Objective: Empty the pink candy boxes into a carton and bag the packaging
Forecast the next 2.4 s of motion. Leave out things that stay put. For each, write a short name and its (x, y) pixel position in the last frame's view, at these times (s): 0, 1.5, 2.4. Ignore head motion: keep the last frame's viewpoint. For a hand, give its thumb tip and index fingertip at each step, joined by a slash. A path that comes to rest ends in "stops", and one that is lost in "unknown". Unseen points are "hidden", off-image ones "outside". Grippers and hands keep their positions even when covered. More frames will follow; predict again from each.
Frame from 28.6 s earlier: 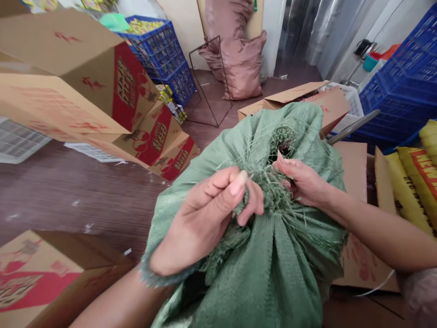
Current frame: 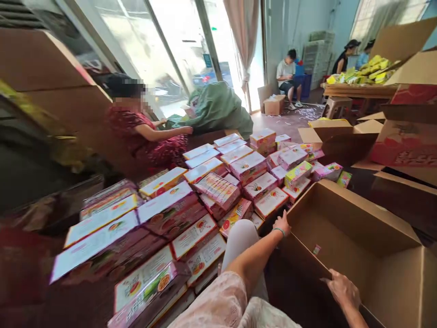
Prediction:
open brown cardboard carton: (355, 251) (344, 244) (338, 243)
left hand: (292, 229)/(286, 213) (262, 240)/(255, 224) (258, 239)/(253, 223)

